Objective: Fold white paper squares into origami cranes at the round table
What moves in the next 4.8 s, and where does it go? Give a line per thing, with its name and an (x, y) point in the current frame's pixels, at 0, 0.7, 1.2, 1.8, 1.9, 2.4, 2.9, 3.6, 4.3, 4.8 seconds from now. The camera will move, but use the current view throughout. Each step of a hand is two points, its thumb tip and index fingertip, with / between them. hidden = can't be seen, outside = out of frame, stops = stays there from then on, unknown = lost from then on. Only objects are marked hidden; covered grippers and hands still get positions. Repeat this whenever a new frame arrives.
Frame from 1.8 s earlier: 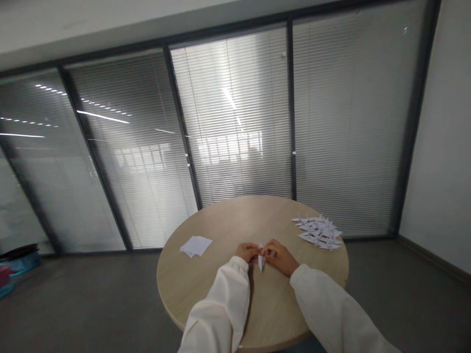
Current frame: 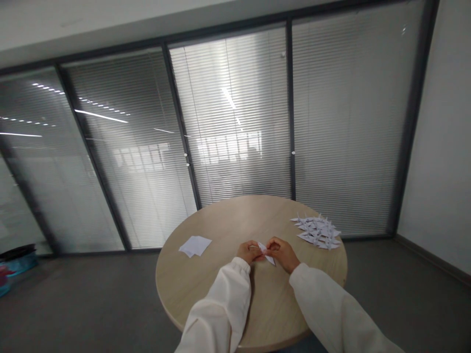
left hand: (266, 251)/(259, 248) (262, 240)/(262, 249) (266, 245)/(261, 248) (262, 242)/(261, 244) (262, 242)/(262, 244) (261, 241)/(262, 243) (263, 242)/(262, 244) (262, 244)/(258, 240) (265, 245)/(266, 243) (262, 242)/(263, 241)
right hand: (264, 251)/(268, 249) (264, 252)/(269, 250) (263, 253)/(267, 249) (263, 251)/(262, 258) (263, 251)/(262, 258) (263, 250)/(262, 257) (263, 251)/(263, 260) (263, 252)/(262, 258) (264, 248)/(263, 253) (265, 249)/(267, 255)

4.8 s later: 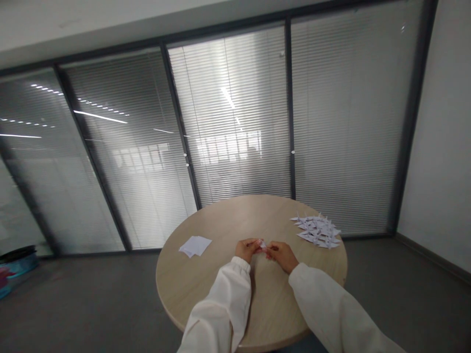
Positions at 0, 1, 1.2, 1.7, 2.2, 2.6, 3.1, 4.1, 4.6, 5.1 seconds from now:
right hand: (265, 249)/(267, 255) (264, 248)/(264, 253) (264, 249)/(264, 255) (269, 243)/(267, 250) (270, 243)/(268, 250) (270, 242)/(266, 251) (269, 242)/(265, 248) (266, 245)/(269, 243) (264, 250)/(263, 246) (264, 252)/(263, 254)

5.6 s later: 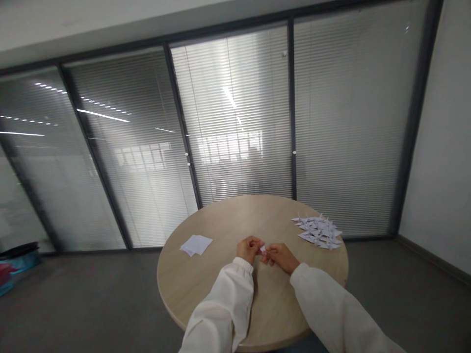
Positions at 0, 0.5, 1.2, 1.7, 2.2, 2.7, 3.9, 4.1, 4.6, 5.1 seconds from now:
right hand: (264, 251)/(264, 258) (264, 257)/(266, 255) (264, 259)/(263, 255) (266, 248)/(266, 251) (271, 244)/(270, 247) (273, 242)/(272, 245) (275, 242)/(274, 245) (275, 242)/(274, 245) (274, 242)/(274, 244) (271, 243)/(272, 245)

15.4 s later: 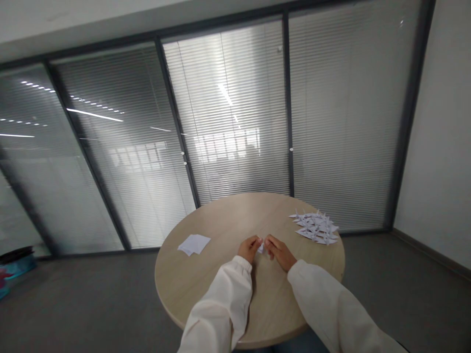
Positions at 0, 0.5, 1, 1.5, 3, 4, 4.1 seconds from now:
white origami paper crane: (261, 248) (263, 247) (262, 243) (264, 242) (264, 241) (266, 238) (267, 236)
right hand: (267, 241)/(268, 250) (266, 243)/(268, 250) (271, 239)/(269, 238) (266, 243)/(268, 249) (271, 242)/(270, 248) (273, 237)/(276, 245) (275, 236)/(278, 244)

